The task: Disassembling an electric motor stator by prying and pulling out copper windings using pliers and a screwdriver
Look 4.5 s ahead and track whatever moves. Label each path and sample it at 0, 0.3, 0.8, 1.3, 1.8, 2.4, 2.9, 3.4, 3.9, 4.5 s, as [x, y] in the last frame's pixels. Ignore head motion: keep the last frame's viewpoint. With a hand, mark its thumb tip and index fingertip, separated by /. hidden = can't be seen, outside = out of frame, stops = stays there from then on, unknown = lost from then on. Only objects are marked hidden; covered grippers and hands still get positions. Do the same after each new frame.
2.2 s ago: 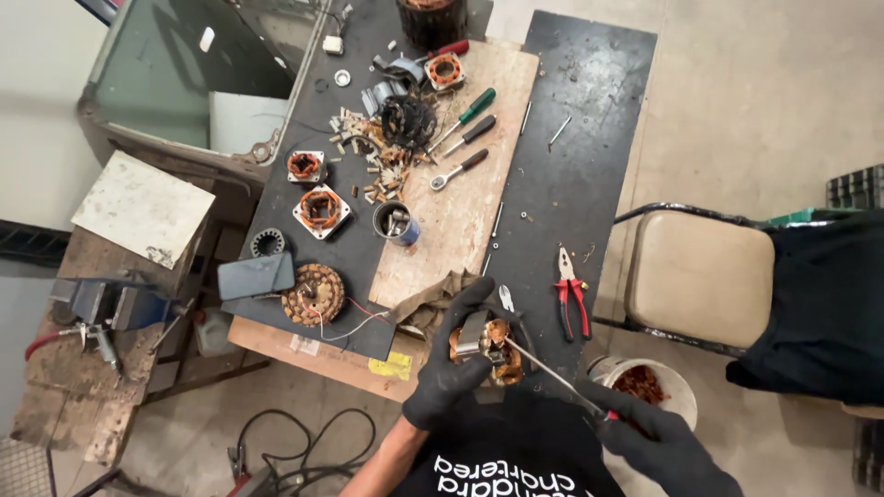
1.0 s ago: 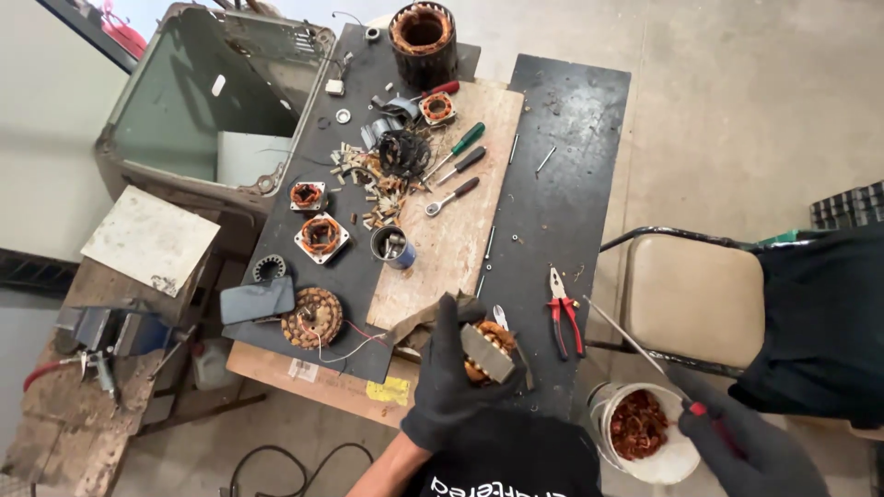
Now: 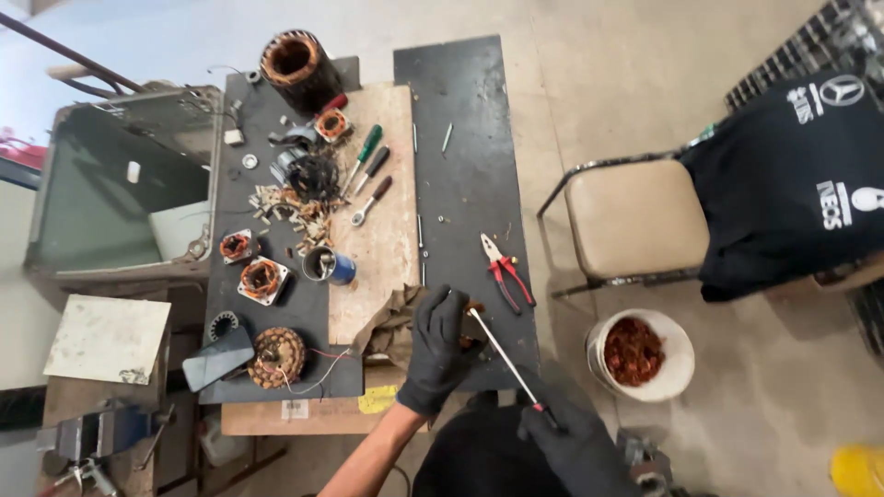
square steel stator with copper windings: [471, 329] [496, 316] [467, 328] [445, 338] [427, 346] [440, 340] [447, 341] hidden hidden hidden
long red-handled screwdriver: [522, 382] [557, 368] [536, 360] [470, 359] [463, 371] [469, 369] [476, 368] [485, 382] [483, 375] [479, 355]
left hand: [476, 325]/[457, 296] [500, 325]/[481, 292] [496, 340]/[486, 305] [450, 350]/[428, 321] [447, 352]/[413, 336] [461, 351]/[429, 328] [463, 351]/[432, 325] [431, 308]/[434, 324] [441, 306]/[438, 323] [442, 309]/[433, 303]
right hand: [530, 409]/[516, 372] [551, 376]/[559, 404] [552, 390]/[528, 347] [481, 371]/[471, 368] [465, 365]/[476, 395] [466, 375]/[481, 391] [477, 377]/[477, 382] [467, 382]/[476, 384] [472, 392]/[485, 407] [477, 358]/[478, 369]

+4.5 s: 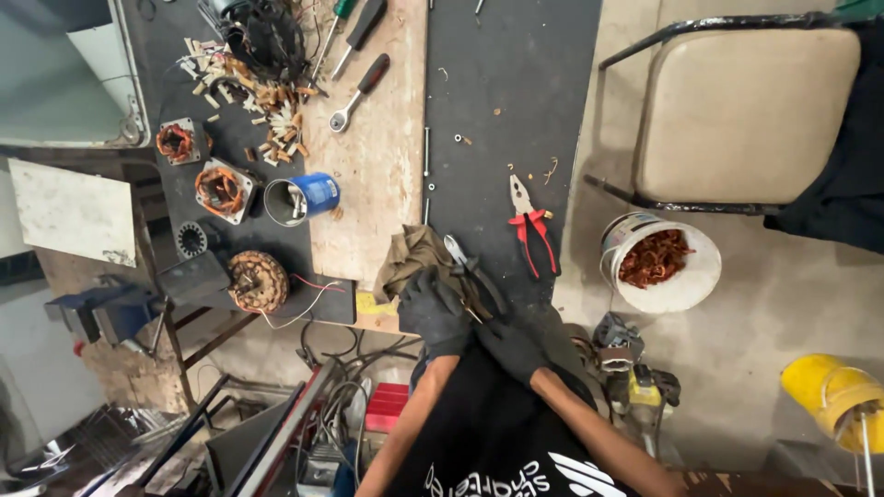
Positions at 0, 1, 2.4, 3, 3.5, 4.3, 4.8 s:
square steel stator with copper windings: hidden [435, 335] [451, 335] [442, 337] [446, 330] [404, 299] [369, 329]
long red-handled screwdriver: [479, 319] [426, 357] [413, 445] [424, 423] [409, 427] outside outside
left hand: [441, 284]/[432, 270] [446, 356]/[417, 329] [444, 333]/[429, 323] [446, 333]/[434, 302] [450, 349]/[414, 289] [416, 323]/[410, 302] [321, 331]/[354, 302]
right hand: [476, 328]/[476, 330] [452, 350]/[470, 325] [437, 367]/[469, 352] [443, 355]/[467, 335] [463, 338]/[471, 330] [420, 376]/[401, 358] [398, 378]/[419, 384]

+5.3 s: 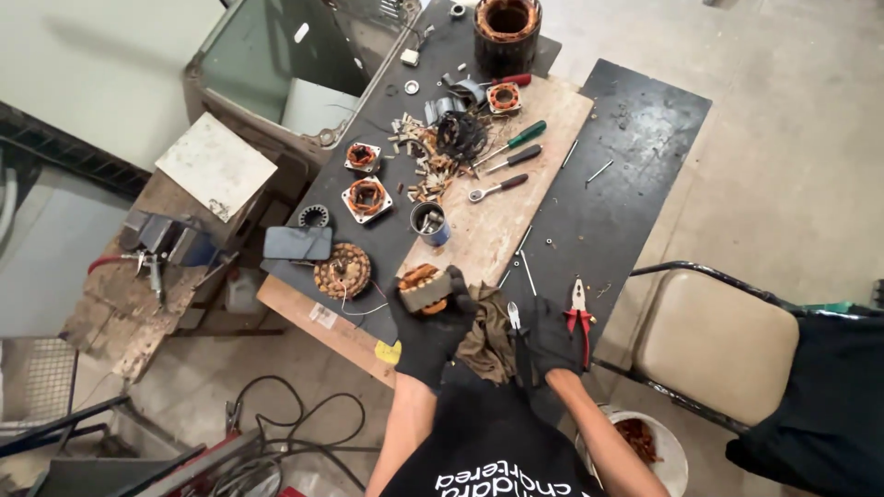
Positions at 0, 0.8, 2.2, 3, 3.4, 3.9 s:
square steel stator with copper windings: [425, 290] [451, 342] outside [521, 376] [552, 371] [574, 365]
long red-handled screwdriver: [533, 287] [542, 309] stops
red-handled combination pliers: [577, 319] [590, 332] [613, 492] [613, 463] outside [635, 471]
left hand: [399, 285]/[438, 268] [448, 377]/[460, 300] outside/[531, 459] [503, 335]/[555, 343] [547, 314]/[586, 356] [567, 356]/[580, 314]
right hand: [531, 327]/[539, 298] [585, 348]/[582, 347] outside/[610, 481] outside/[593, 474] outside outside/[630, 496]

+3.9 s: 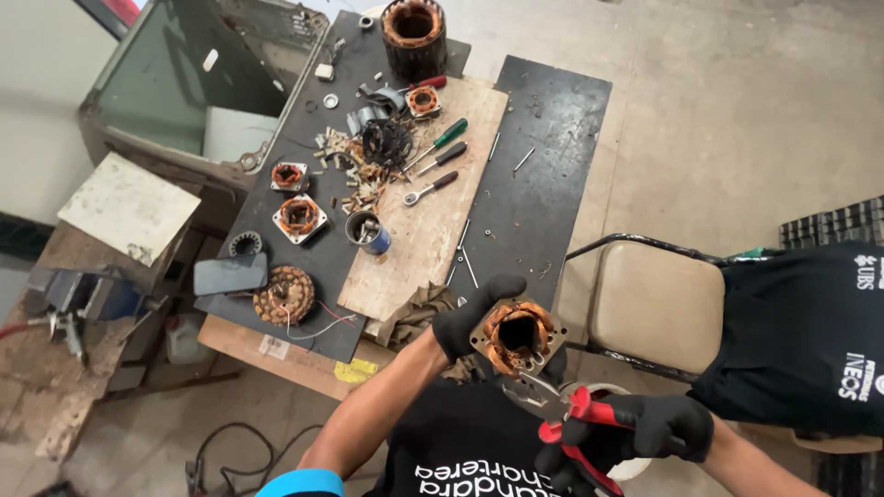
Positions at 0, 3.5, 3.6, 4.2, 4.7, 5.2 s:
square steel stator with copper windings: [518, 337] [489, 282] [497, 296] [495, 376] [463, 413] [464, 352]
red-handled combination pliers: [569, 417] hidden [633, 366] [599, 357] [579, 387] [607, 385]
left hand: [510, 329]/[515, 287] [459, 236]/[538, 257] [472, 243]/[547, 269] [467, 372]/[484, 312] [383, 399]/[435, 317] [411, 314]/[470, 290]

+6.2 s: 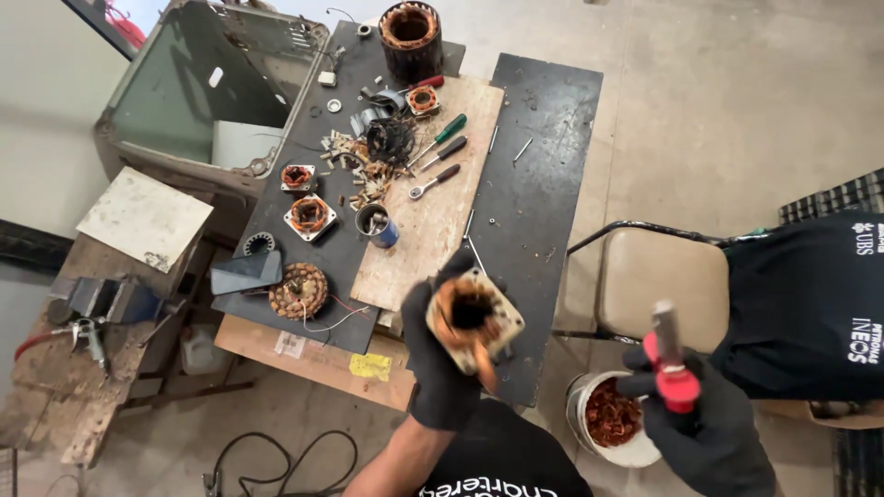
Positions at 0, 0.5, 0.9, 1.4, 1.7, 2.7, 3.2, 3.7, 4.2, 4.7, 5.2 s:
square steel stator with copper windings: [472, 318] [479, 307] [489, 310] [498, 311] [501, 307] [510, 305] [522, 306] [522, 303] [526, 279] [538, 305] [585, 321]
red-handled combination pliers: [671, 366] [583, 382] [552, 401] [551, 394] [546, 391] [544, 380] [568, 381] [564, 376] [564, 380] [564, 384] [624, 398]
left hand: [438, 297]/[469, 263] [468, 291]/[515, 282] [490, 277]/[538, 273] [500, 261]/[556, 256] [493, 265]/[555, 261] [474, 281]/[515, 267] [529, 331]/[526, 272] [528, 317]/[530, 276] [533, 298]/[521, 262] [563, 319]/[543, 275] [567, 388]/[559, 281]
right hand: [646, 401]/[641, 359] [597, 436]/[571, 406] [577, 455]/[557, 395] [556, 442]/[537, 424] [563, 445]/[522, 401] [539, 425]/[529, 416] [560, 426]/[555, 424] [562, 425]/[554, 390] unknown

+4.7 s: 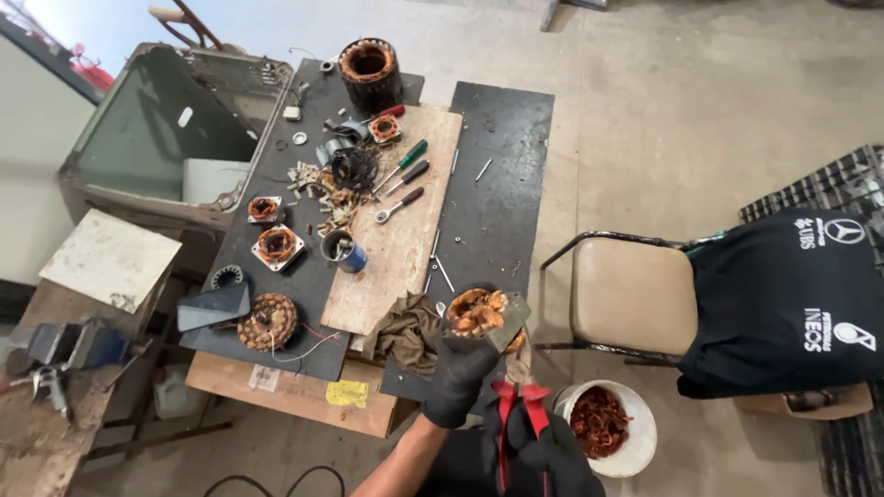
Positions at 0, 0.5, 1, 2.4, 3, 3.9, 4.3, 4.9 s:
square steel stator with copper windings: [486, 319] [523, 331] [495, 314] [432, 332] [510, 399] [509, 363] [506, 377] [505, 376]
red-handled combination pliers: [521, 395] [570, 402] [559, 399] [619, 385] [611, 375] [630, 354] [611, 366] [612, 381]
left hand: [509, 331]/[489, 289] [508, 397]/[498, 294] [532, 339]/[485, 275] [408, 373]/[471, 302] [484, 440]/[542, 359] [508, 404]/[545, 329] [505, 437]/[527, 331] [502, 431]/[531, 337]
right hand: [533, 450]/[510, 411] [594, 450]/[567, 405] [545, 422]/[564, 397] [651, 404]/[619, 349] [674, 374]/[582, 335] [656, 339]/[627, 315] [672, 360]/[596, 324] [658, 386]/[602, 353]

